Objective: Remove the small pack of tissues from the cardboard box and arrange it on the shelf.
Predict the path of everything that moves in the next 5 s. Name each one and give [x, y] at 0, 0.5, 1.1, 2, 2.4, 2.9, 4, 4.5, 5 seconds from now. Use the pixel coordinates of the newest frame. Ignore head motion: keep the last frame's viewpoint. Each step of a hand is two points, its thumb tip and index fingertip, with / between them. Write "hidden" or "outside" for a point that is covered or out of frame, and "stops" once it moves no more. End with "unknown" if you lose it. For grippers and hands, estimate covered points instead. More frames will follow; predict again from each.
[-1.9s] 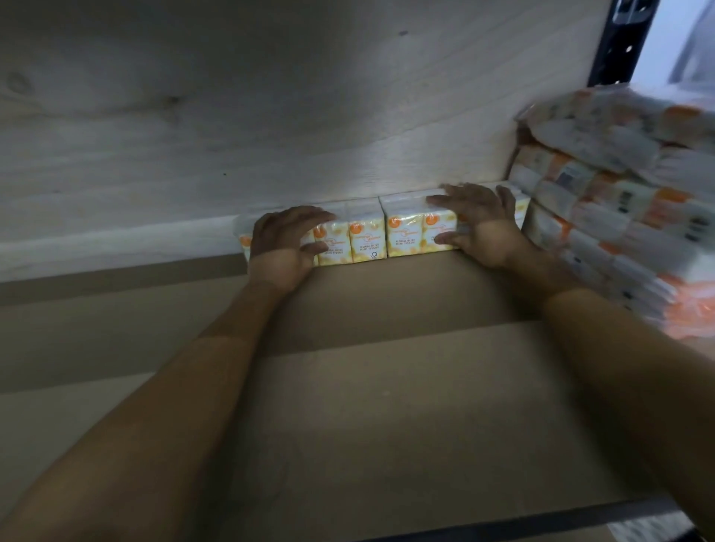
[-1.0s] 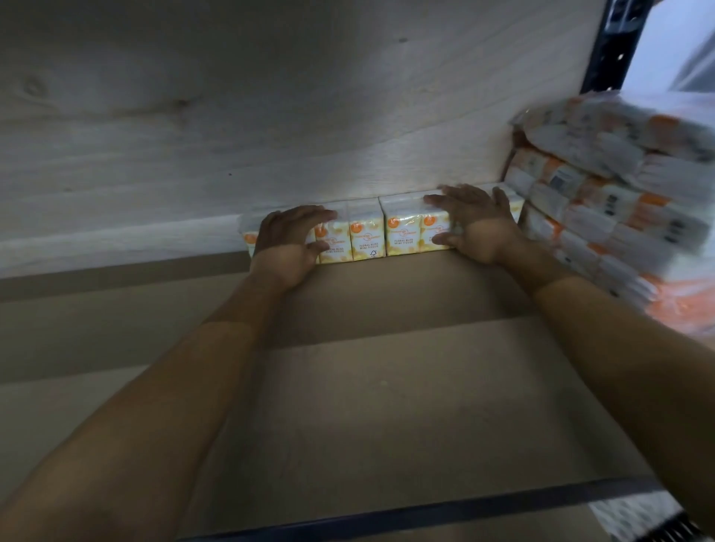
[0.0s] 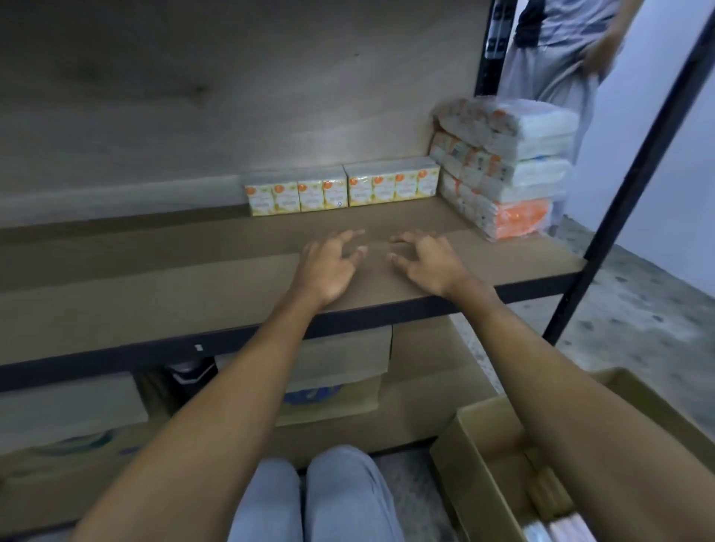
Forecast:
yellow tissue pack: hidden [579, 480] [579, 480] [586, 475] [565, 472] [554, 470] [535, 398] [381, 259] [290, 256]
pink tissue pack: hidden hidden [626, 461] [615, 455] [605, 464] [610, 463] [666, 421] [571, 264] [424, 236]
left hand: [365, 244]/[363, 225] [517, 356]/[521, 333] [572, 454]/[566, 434] [599, 466]/[591, 457] [585, 455]/[558, 434] [570, 459]/[566, 445] [538, 363]/[552, 352] [316, 239]/[356, 210] [255, 268]/[266, 224]
right hand: [388, 254]/[390, 237] [517, 358]/[520, 336] [606, 459]/[611, 444] [615, 468]/[607, 431] [601, 474]/[604, 441] [613, 472]/[616, 437] [651, 404]/[679, 333] [582, 259]/[622, 179] [429, 244]/[462, 195]

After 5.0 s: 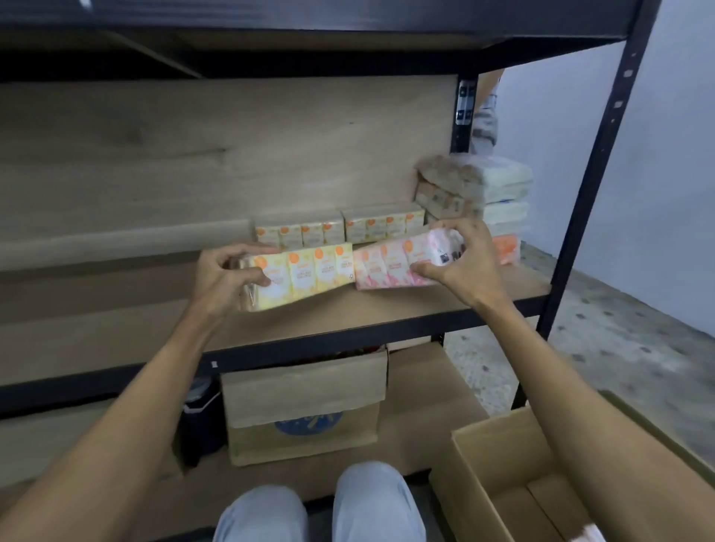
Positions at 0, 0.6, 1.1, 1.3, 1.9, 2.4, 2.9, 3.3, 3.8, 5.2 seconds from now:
yellow tissue pack: [298, 276] [289, 273] [282, 273] [281, 270] [286, 264] [294, 259] [303, 249] [304, 243] stops
pink tissue pack: [407, 260] [391, 268] [393, 266] [398, 266] [400, 259] [400, 253] [402, 245] [399, 241] stops
left hand: [270, 286]/[280, 251] [259, 295]/[274, 264] [308, 269]/[299, 235] [302, 267]/[299, 242] [291, 265]/[303, 242] [311, 261]/[312, 240] [318, 252]/[320, 232] [318, 247]/[319, 229] [319, 244]/[319, 226] [323, 242]/[324, 224]
right hand: [411, 267]/[435, 228] [408, 292]/[425, 256] [359, 251]/[370, 222] [368, 268]/[380, 243] [389, 263]/[378, 232] [377, 259]/[379, 228] [380, 250]/[382, 222] [378, 246]/[379, 219] [376, 242]/[378, 220] [375, 239]/[375, 222]

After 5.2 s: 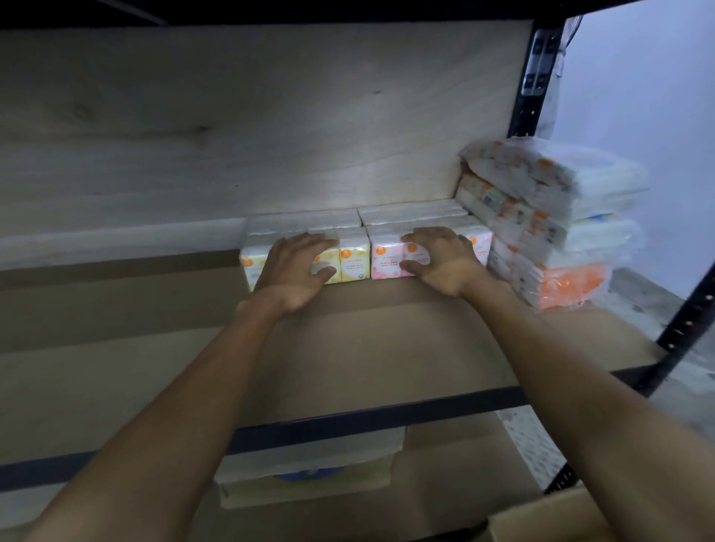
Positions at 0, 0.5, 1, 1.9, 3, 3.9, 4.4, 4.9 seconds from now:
left hand: [332, 263]/[335, 237] [385, 337]/[390, 302] outside/[589, 497] outside outside outside outside/[614, 540] [647, 537]/[655, 498]
right hand: [403, 260]/[404, 234] [412, 339]/[413, 310] outside/[586, 500] outside outside outside outside outside

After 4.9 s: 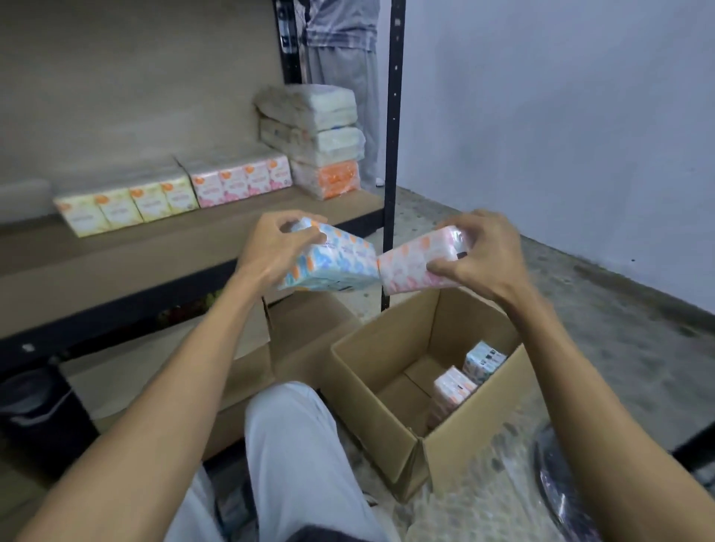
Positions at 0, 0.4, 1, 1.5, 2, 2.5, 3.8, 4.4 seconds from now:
blue tissue pack: [327, 258] [227, 192] [100, 214] [107, 223] [103, 225] [109, 225] [132, 209] [135, 207]
pink tissue pack: [422, 260] [356, 195] [244, 204] [241, 211] [249, 212] [262, 209] [266, 195] [265, 195]
left hand: [325, 234]/[329, 221] [204, 176]/[206, 154] [76, 218]/[71, 189] [78, 252]/[85, 216] [133, 210]/[124, 183] [126, 229]/[131, 196] [150, 218]/[145, 189] [153, 213]/[147, 187]
right hand: [430, 266]/[436, 235] [364, 197]/[375, 163] [244, 205]/[254, 173] [252, 232]/[245, 192] [200, 198]/[204, 166] [241, 210]/[222, 178] [241, 202]/[232, 172] [240, 199]/[231, 171]

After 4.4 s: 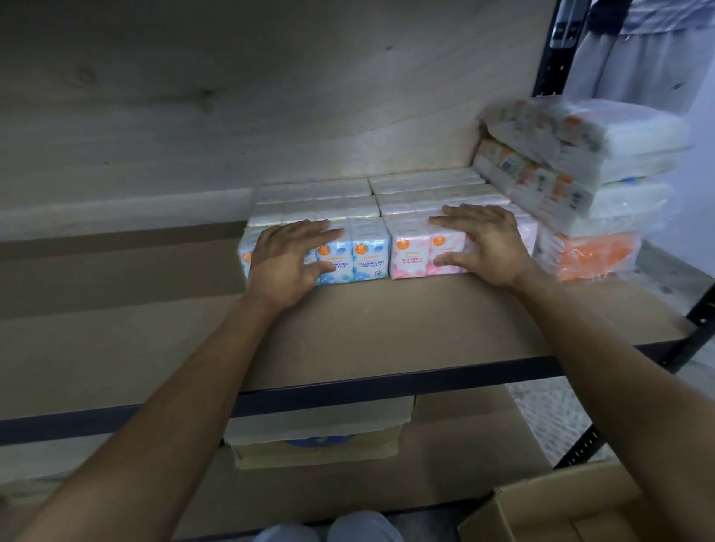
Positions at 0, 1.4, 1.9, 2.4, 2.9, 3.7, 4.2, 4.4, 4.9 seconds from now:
pink tissue pack: [459, 244] [459, 240] [453, 225] stops
left hand: [332, 263]/[335, 229] [340, 258]/[342, 230] [453, 363]/[460, 321] outside/[665, 541] outside outside outside outside outside
right hand: [435, 262]/[433, 219] [452, 258]/[452, 223] [490, 365]/[490, 330] outside outside outside outside outside outside

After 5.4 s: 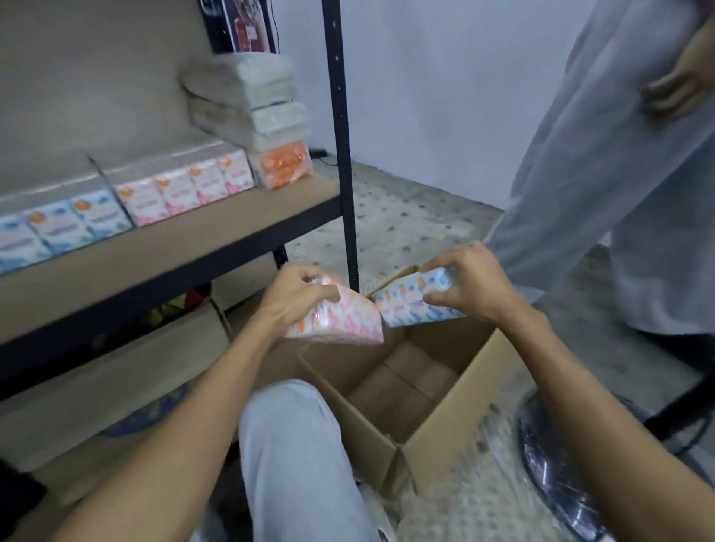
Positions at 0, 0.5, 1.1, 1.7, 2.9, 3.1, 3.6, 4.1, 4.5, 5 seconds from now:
pink tissue pack: [336, 314] [208, 228] [12, 230] outside [27, 256] [31, 251] [37, 246] stops
blue tissue pack: [419, 298] [311, 186] [135, 150] [149, 185] [159, 181] [160, 179] [161, 174] [162, 173] [167, 172] [159, 176]
left hand: [340, 296]/[332, 293] [182, 201]/[184, 182] outside outside [41, 249]/[30, 220] [44, 244]/[37, 216] [52, 237]/[44, 211] [54, 234]/[44, 209] [50, 236]/[43, 209] [14, 248]/[14, 213]
right hand: [424, 298]/[423, 272] [347, 197]/[340, 159] [221, 165]/[219, 129] [235, 206]/[219, 173] [174, 225]/[157, 178] [178, 223]/[160, 178] [175, 217]/[157, 174] [175, 216]/[157, 174] [177, 216]/[156, 172] [159, 218]/[139, 180]

